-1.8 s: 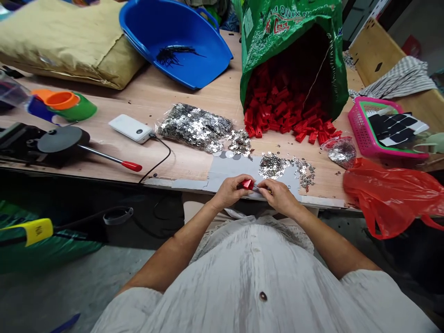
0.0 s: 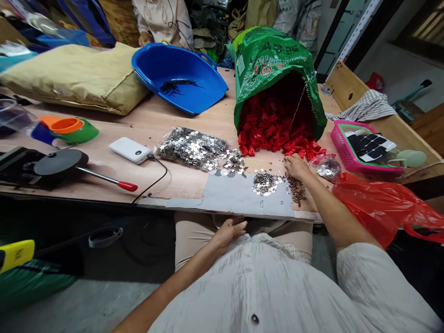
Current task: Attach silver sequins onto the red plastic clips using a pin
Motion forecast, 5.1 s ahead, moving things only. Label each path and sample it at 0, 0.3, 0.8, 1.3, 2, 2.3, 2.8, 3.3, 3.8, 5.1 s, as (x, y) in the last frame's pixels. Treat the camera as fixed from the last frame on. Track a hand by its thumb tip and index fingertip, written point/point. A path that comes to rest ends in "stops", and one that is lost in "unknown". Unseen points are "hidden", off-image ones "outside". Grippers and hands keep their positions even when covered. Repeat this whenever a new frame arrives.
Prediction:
red plastic clip: hidden (283, 160) (269, 189) (275, 185) (263, 195) (248, 198) (249, 201) (254, 205) (253, 208) (254, 222)
pin tool with yellow handle: hidden hidden hidden hidden hidden hidden hidden (267, 201) (264, 204) (271, 217)
left hand: (249, 223)/(247, 218) (254, 229)/(256, 223) (265, 192)/(265, 176) (271, 197)/(269, 184) (264, 198)/(266, 189) (252, 202)/(246, 192) (254, 207)/(248, 195) (259, 210)/(257, 198) (258, 212)/(258, 200) (258, 231)/(258, 218)
right hand: (286, 163)/(285, 158) (284, 164)/(280, 162) (271, 184)/(269, 178) (280, 185)/(272, 179) (271, 191)/(268, 187) (298, 182)/(295, 181) (294, 178)/(292, 175) (267, 201)/(264, 200) (263, 205)/(257, 205) (263, 228)/(265, 218)

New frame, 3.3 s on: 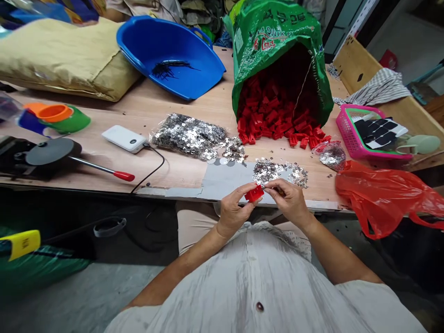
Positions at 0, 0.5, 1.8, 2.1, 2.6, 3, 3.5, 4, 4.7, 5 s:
red plastic clip: (254, 194) (254, 197) (254, 211) (253, 206) (250, 199) (252, 196) (255, 198) (247, 193) stops
pin tool with yellow handle: (268, 190) (265, 193) (272, 206) (271, 203) (269, 199) (267, 195) (265, 196) (262, 196) (257, 197) (256, 198)
left hand: (259, 199)/(257, 187) (258, 201)/(258, 189) (259, 220)/(258, 207) (255, 213)/(254, 200) (253, 205)/(252, 191) (254, 199)/(253, 182) (257, 203)/(258, 185) (254, 201)/(254, 188) (253, 201)/(257, 191) (252, 200)/(256, 192)
right hand: (267, 190)/(265, 189) (263, 194)/(258, 194) (263, 217)/(266, 207) (285, 184)/(284, 183) (288, 176)/(289, 176) (267, 197)/(260, 196) (262, 209)/(259, 206) (265, 199)/(258, 192) (262, 199)/(256, 199) (259, 198)/(255, 199)

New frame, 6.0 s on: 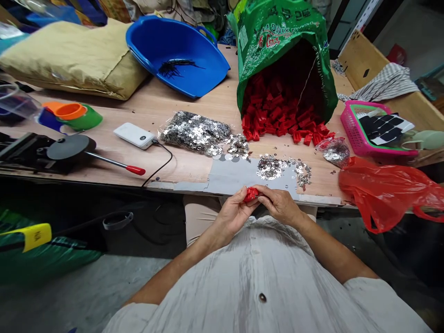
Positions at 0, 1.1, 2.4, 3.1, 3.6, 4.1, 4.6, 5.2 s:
red plastic clip: (296, 138) (296, 138) (296, 138) (296, 138) (296, 138) (296, 138) (296, 138) (257, 191)
pin tool with yellow handle: hidden (259, 191) hidden hidden (270, 191) (269, 191) hidden hidden
left hand: (247, 186)/(249, 189) (253, 196)/(253, 185) (247, 184)/(244, 187) (247, 186)/(247, 191) (248, 185)/(246, 190) (249, 190)/(244, 198) (250, 203)/(245, 199) (254, 185)/(255, 177)
right hand: (258, 198)/(250, 188) (262, 191)/(259, 191) (263, 194)/(255, 183) (260, 192)/(253, 191) (256, 195)/(260, 186) (256, 194)/(260, 191) (298, 144)/(297, 138) (264, 194)/(262, 195)

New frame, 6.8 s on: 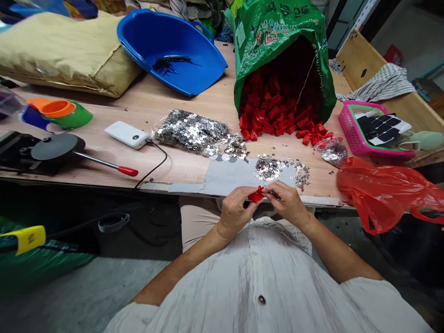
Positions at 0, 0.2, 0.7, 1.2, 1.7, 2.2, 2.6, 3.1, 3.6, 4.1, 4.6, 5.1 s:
red plastic clip: (255, 195) (254, 195) (257, 197) (257, 201) (259, 201) (253, 192) (253, 191) (254, 186) (255, 188) (255, 190) (246, 186) (247, 185)
pin tool with yellow handle: (268, 192) (267, 192) (278, 189) (272, 194) (275, 197) (276, 193) (276, 190) (277, 187) (271, 188) (266, 189) (260, 191) (257, 191)
left hand: (259, 199)/(260, 191) (259, 199)/(258, 190) (261, 201)/(260, 193) (261, 204)/(261, 197) (258, 211)/(255, 198) (252, 200)/(249, 186) (253, 198)/(249, 183) (256, 191)/(254, 176) (257, 192)/(256, 176) (257, 195)/(258, 180) (252, 194)/(254, 183) (252, 194)/(255, 183)
right hand: (265, 193)/(261, 194) (265, 193)/(259, 194) (265, 193)/(268, 191) (262, 197)/(264, 193) (266, 202)/(266, 194) (283, 173)/(282, 175) (284, 173)/(283, 173) (271, 187)/(271, 190) (265, 196)/(262, 198) (265, 198)/(264, 192) (263, 194)/(257, 190) (261, 193)/(255, 192)

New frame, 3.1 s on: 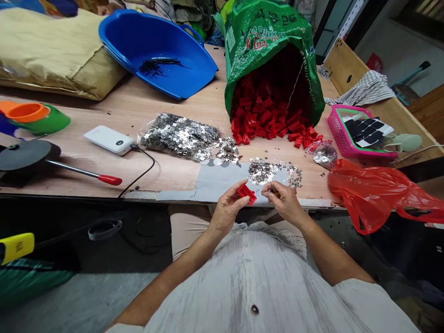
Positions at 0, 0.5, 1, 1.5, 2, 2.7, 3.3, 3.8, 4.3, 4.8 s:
red plastic clip: (246, 193) (248, 194) (249, 196) (239, 192) (240, 193) (238, 193) (240, 202) (245, 209) hidden hidden
red plastic clip: (298, 142) (298, 142) (298, 142) (298, 142) (298, 142) (298, 142) (298, 142) (298, 142) (296, 143) (270, 167)
pin tool with yellow handle: (271, 191) (265, 193) (259, 194) (254, 196) (250, 196) (250, 195) hidden hidden hidden hidden
left hand: (249, 197)/(246, 181) (250, 199)/(249, 181) (250, 202)/(251, 185) (246, 200)/(247, 188) (246, 200)/(248, 189) (245, 200)/(245, 190) (236, 193)/(238, 198) (243, 202)/(240, 209) (241, 210)/(237, 210) (250, 218)/(251, 202)
right hand: (264, 192)/(264, 195) (258, 202)/(255, 204) (258, 204)/(257, 197) (256, 199)/(250, 195) (254, 198)/(249, 197) (253, 197)/(249, 196) (250, 205)/(242, 196) (258, 193)/(250, 193) (292, 152)/(294, 145) (276, 172)/(270, 169)

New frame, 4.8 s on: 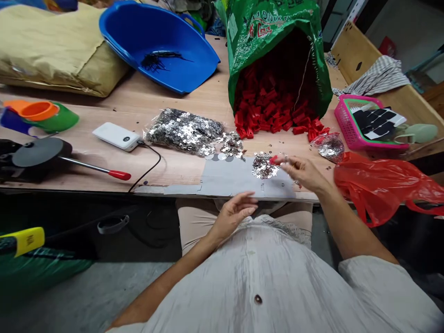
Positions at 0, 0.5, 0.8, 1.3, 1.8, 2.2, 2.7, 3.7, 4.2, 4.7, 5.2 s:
red plastic clip: (275, 160) (249, 195) (244, 189) (246, 191) (252, 193) (252, 193) (253, 195) (265, 193) (261, 180) (256, 169) (253, 172)
pin tool with yellow handle: hidden (298, 177) (293, 177) (285, 177) (271, 186) (269, 187) (271, 187) (273, 185) (298, 173) (284, 178) (301, 170)
left hand: (255, 211)/(256, 196) (258, 204)/(253, 191) (250, 194)/(243, 179) (254, 199)/(247, 184) (262, 199)/(253, 186) (261, 198)/(256, 186) (261, 199)/(257, 187) (260, 191)/(270, 182) (260, 175)/(273, 173) (261, 172)/(260, 158) (255, 178)/(253, 164)
right hand: (281, 165)/(275, 162) (288, 180)/(284, 179) (291, 175)/(290, 176) (272, 181)/(273, 180) (259, 187)/(261, 188) (260, 187)/(257, 185) (262, 187)/(258, 186) (263, 184)/(265, 186) (299, 171)/(297, 170) (278, 179)/(274, 175) (296, 169)/(292, 167)

